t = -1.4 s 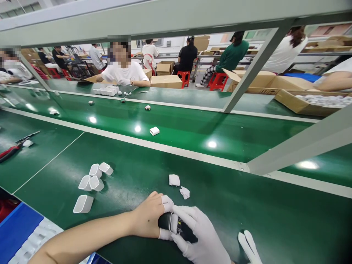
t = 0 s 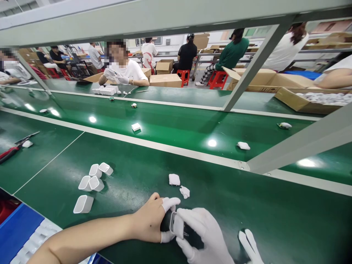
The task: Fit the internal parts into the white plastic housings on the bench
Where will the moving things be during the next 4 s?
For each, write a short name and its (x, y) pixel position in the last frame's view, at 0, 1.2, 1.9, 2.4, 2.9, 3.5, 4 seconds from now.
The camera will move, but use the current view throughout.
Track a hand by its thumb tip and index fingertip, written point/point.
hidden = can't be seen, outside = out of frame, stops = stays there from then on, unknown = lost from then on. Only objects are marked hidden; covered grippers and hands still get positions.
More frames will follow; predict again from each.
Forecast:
white plastic housing: (174, 224) (177, 229) outside outside outside hidden hidden
left hand: (173, 235)/(182, 203) (174, 234)/(173, 215) (174, 236)/(175, 215) (172, 238)/(175, 216) (171, 237)/(176, 215) (176, 216)/(177, 212) (180, 221)/(176, 218)
right hand: (182, 230)/(177, 212) (181, 235)/(174, 230) (177, 236)/(178, 241) (193, 225)/(183, 223) (174, 239)/(174, 243) (179, 228)/(182, 211) (182, 219)/(182, 222)

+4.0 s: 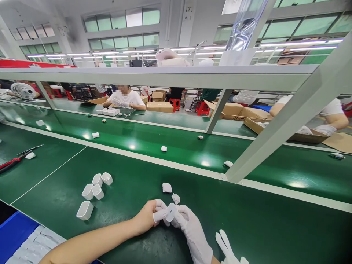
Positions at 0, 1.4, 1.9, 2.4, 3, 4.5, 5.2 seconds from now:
white plastic housing: (171, 213) (167, 146) stops
white plastic housing: (107, 179) (106, 178) hidden hidden (157, 207) (165, 213) (165, 213)
white-wrapped circuit module: (228, 164) (228, 164) (190, 156) (192, 178) (187, 195) (166, 196) (166, 196)
left hand: (170, 211)/(168, 216) (125, 177)/(124, 166) (123, 177)/(127, 172) (115, 198)/(118, 187) (153, 214)/(164, 200) (167, 222)/(167, 209) (166, 222)/(168, 208)
right hand: (172, 209)/(172, 216) (189, 158)/(194, 153) (193, 165)/(195, 156) (190, 197)/(187, 183) (187, 200)/(178, 195) (170, 216)/(166, 199) (170, 215)/(164, 199)

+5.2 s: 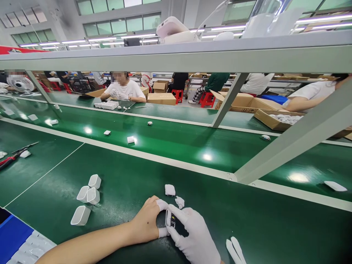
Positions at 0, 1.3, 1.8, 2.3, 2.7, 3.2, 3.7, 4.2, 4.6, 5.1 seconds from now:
white plastic housing: (168, 220) (170, 220) (169, 221) (169, 221) (169, 221) (169, 222) (169, 221) (169, 222) (168, 228) (172, 227)
white-wrapped circuit module: (171, 219) (173, 218) (172, 221) (171, 220) (171, 220) (172, 221) (171, 221) (172, 224) (173, 226) (173, 228)
left hand: (169, 231)/(171, 216) (170, 234)/(172, 215) (170, 233)/(173, 214) (168, 232)/(172, 216) (169, 232)/(171, 216) (170, 233)/(172, 217) (171, 234)/(174, 217) (171, 235)/(174, 216) (172, 243)/(175, 226) (172, 245)/(173, 228)
right hand: (174, 224)/(167, 206) (175, 223)/(173, 206) (176, 227)/(170, 209) (177, 225)/(167, 207) (176, 225)/(171, 206) (174, 224)/(170, 207) (178, 230)/(171, 217) (177, 223)/(172, 232) (174, 231)/(172, 240) (183, 227)/(176, 227)

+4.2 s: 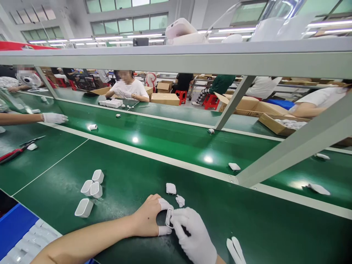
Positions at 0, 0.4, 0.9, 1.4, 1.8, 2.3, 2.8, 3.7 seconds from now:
white plastic housing: (169, 219) (169, 224) (172, 224) (172, 225) (171, 225) (170, 227) (189, 232) (202, 233)
left hand: (171, 231)/(175, 213) (172, 240)/(176, 224) (171, 241)/(173, 225) (170, 238)/(172, 224) (172, 241)/(174, 224) (170, 235)/(175, 217) (183, 242)/(187, 204) (197, 243)/(209, 215)
right hand: (177, 220)/(172, 228) (174, 227)/(172, 236) (183, 224)/(177, 224) (171, 227)/(170, 237) (179, 228)/(173, 232) (176, 231)/(171, 227) (197, 230)/(177, 223) (202, 228)/(190, 221)

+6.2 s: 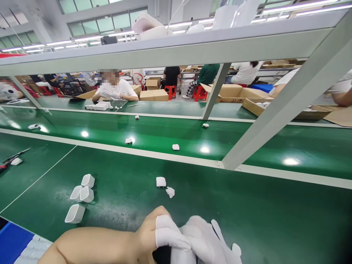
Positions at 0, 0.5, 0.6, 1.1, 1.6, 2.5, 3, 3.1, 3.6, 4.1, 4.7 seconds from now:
white plastic housing: (183, 256) (155, 147) (151, 144) (109, 142) stops
white plastic housing: (86, 194) (86, 194) (86, 194) (86, 194) (86, 194) (126, 182) (152, 202) (153, 205) (156, 203) (160, 210) (161, 209)
white plastic housing: (88, 181) (88, 181) (88, 181) (88, 181) (88, 181) (131, 167) stops
white plastic housing: (76, 194) (76, 194) (76, 194) (76, 194) (76, 194) (121, 175) stops
white-wrapped circuit module: (176, 147) (176, 147) (176, 147) (163, 158) (142, 249) hidden (155, 212) (158, 206) (157, 188) (155, 179) (156, 185)
left hand: outside/(188, 243) (157, 149)/(156, 144) (154, 146)/(153, 139) (173, 155)/(172, 148) (131, 191)/(126, 173) (128, 185)/(124, 183) (154, 215)/(154, 197) (156, 223)/(158, 194) (158, 219)/(152, 202) (156, 222)/(161, 210) (156, 223)/(164, 207)
right hand: (188, 245)/(184, 243) (187, 196)/(184, 185) (186, 195)/(183, 186) (182, 194)/(182, 183) (182, 195)/(171, 189) (186, 200)/(174, 188) (174, 200)/(166, 198) (173, 204)/(165, 195) (173, 201)/(167, 202) (177, 192)/(169, 187) (172, 198)/(167, 190)

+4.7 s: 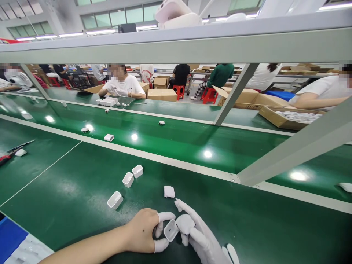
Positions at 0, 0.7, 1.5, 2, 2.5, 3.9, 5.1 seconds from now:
white-wrapped circuit module: (185, 224) (173, 232) (182, 222) (184, 229) (176, 226) (172, 228) (171, 227)
left hand: (163, 243)/(173, 225) (169, 248)/(165, 228) (167, 253)/(180, 220) (166, 255)/(181, 231) (166, 243)/(172, 205) (165, 240)/(173, 208) (167, 240)/(174, 210)
right hand: (188, 221)/(179, 207) (176, 240)/(169, 219) (185, 221)/(178, 204) (189, 234)/(180, 210) (178, 234)/(174, 213) (175, 236)/(168, 214) (176, 234)/(169, 214)

